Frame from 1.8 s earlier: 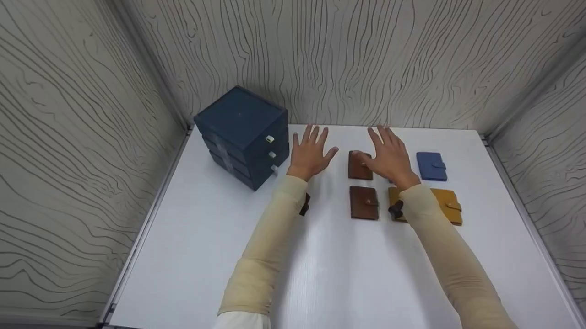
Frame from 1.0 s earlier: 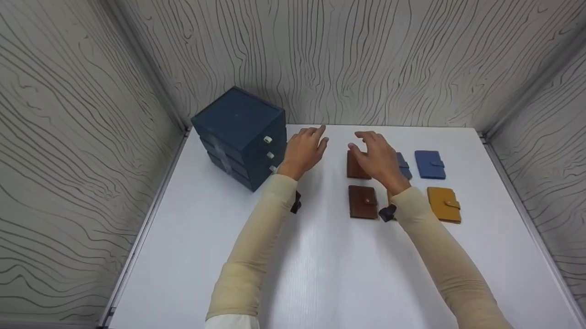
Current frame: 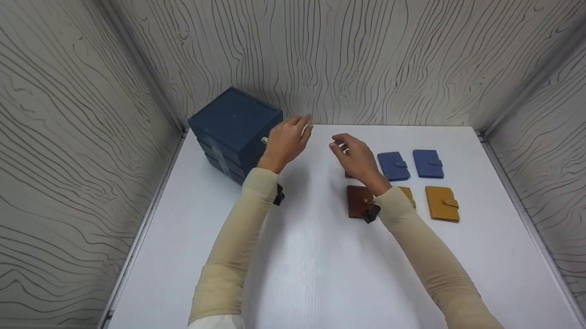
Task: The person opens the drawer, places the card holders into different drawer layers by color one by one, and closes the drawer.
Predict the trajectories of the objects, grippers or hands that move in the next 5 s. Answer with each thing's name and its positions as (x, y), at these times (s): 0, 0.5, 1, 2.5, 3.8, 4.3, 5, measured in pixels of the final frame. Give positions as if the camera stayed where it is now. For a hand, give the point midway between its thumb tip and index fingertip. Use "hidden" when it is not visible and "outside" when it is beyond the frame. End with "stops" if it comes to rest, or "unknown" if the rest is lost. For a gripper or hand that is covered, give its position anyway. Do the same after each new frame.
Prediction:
left hand: (318, 130) (307, 123) (291, 118) (254, 126) (254, 132) (253, 131) unknown
right hand: (339, 150) (326, 152) (313, 152) (281, 149) (271, 153) (272, 153) (277, 156)

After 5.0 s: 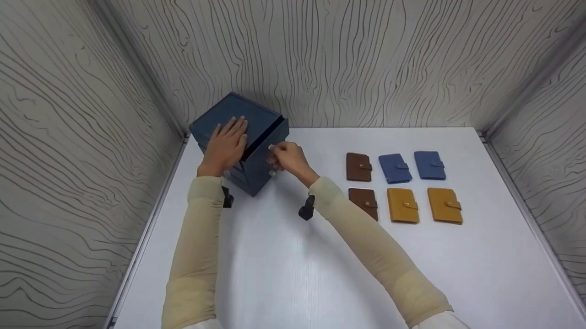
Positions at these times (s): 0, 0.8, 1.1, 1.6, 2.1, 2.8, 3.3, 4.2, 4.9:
dark blue drawer with white pull tab: (266, 143) (269, 144) (271, 146) (272, 148) (275, 149) (277, 152) (279, 153) stops
right hand: (278, 160) (286, 165) (289, 166) (292, 169) (298, 171) (303, 174) (307, 176) (310, 178) (331, 169)

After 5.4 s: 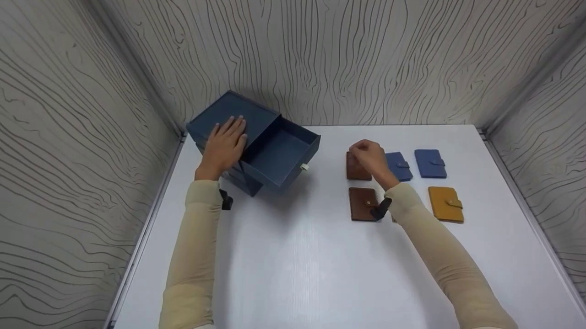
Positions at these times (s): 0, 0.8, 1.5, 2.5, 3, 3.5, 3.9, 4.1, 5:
brown leather card holder: (358, 166) (358, 166) (358, 166) (358, 166) (358, 166) (359, 165) (358, 164) (358, 161) (358, 152)
right hand: (358, 157) (374, 157) (377, 166) (373, 175) (373, 173) (374, 170) (375, 167) (374, 165) (374, 155)

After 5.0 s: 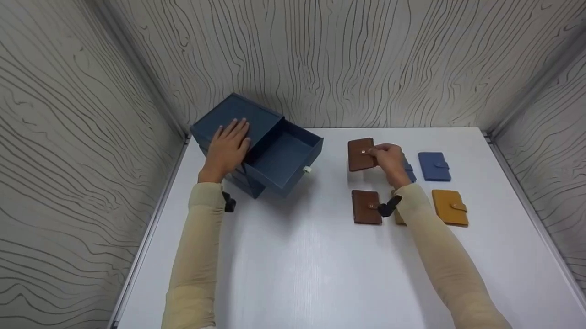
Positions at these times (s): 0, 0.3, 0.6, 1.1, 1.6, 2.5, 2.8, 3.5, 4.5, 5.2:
brown leather card holder: (361, 154) (360, 151) (359, 146) (357, 140) (352, 135) (335, 131) (330, 131) (316, 134) (297, 141) (286, 149)
right hand: (378, 157) (376, 153) (376, 149) (376, 143) (370, 137) (353, 132) (347, 131) (333, 135) (314, 141) (301, 149)

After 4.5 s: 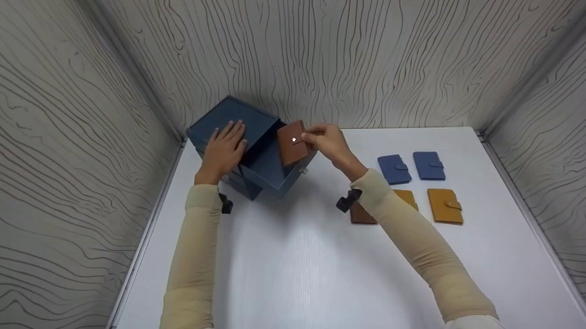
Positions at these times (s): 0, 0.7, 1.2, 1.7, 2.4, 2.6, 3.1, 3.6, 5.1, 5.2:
brown leather card holder: (293, 143) (282, 150) (276, 154) (278, 163) stops
right hand: (310, 142) (298, 150) (290, 154) (294, 154) (297, 151) (299, 151) (311, 151) (325, 151) (364, 166) (365, 166)

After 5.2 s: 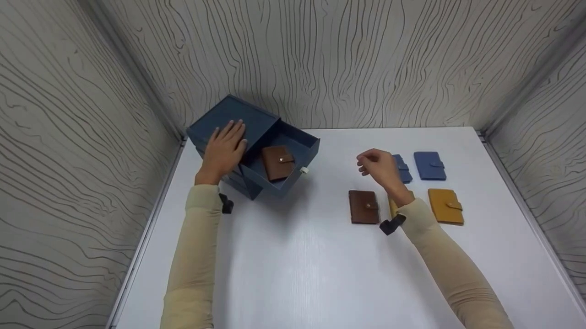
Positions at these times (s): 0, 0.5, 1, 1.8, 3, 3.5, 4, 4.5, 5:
right hand: (366, 166) (374, 170) (378, 174) (384, 187) (385, 199) (382, 203) (378, 208) stops

